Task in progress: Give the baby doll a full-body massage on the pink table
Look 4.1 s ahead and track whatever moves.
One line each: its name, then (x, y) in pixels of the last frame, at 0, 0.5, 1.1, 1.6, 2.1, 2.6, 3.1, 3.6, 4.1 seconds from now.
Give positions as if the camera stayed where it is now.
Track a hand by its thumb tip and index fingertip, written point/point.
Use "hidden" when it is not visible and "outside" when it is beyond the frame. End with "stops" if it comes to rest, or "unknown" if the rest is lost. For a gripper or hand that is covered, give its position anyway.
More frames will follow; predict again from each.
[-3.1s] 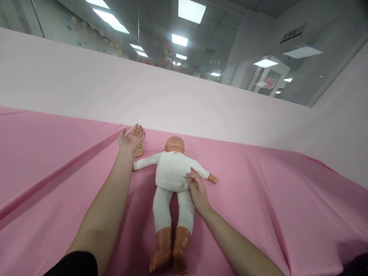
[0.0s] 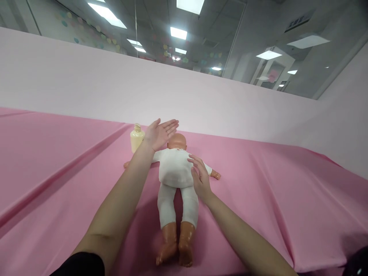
right hand: (194, 167)/(187, 159) (180, 153)/(178, 144) (180, 165)/(183, 154) (174, 186)/(175, 170) (175, 160)/(181, 151) (176, 184)/(174, 172) (181, 180)/(179, 179) (179, 171)/(178, 170) (178, 159)/(177, 158)

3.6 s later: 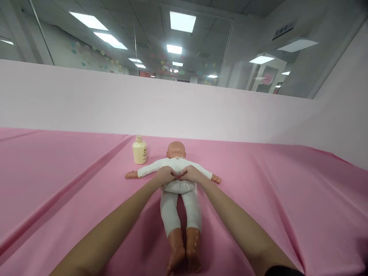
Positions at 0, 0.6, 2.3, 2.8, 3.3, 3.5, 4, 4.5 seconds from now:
left hand: (178, 177)/(176, 180) (175, 166)/(174, 168) unknown
right hand: (180, 178)/(178, 177) (178, 166)/(177, 166) unknown

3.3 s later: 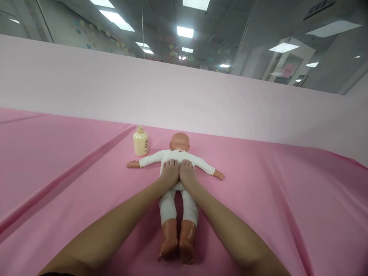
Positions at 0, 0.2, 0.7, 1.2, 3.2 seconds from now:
right hand: (184, 165)/(183, 162) (182, 170)/(180, 168) (182, 163)/(181, 164) (181, 158)/(183, 160) (193, 157)/(197, 157)

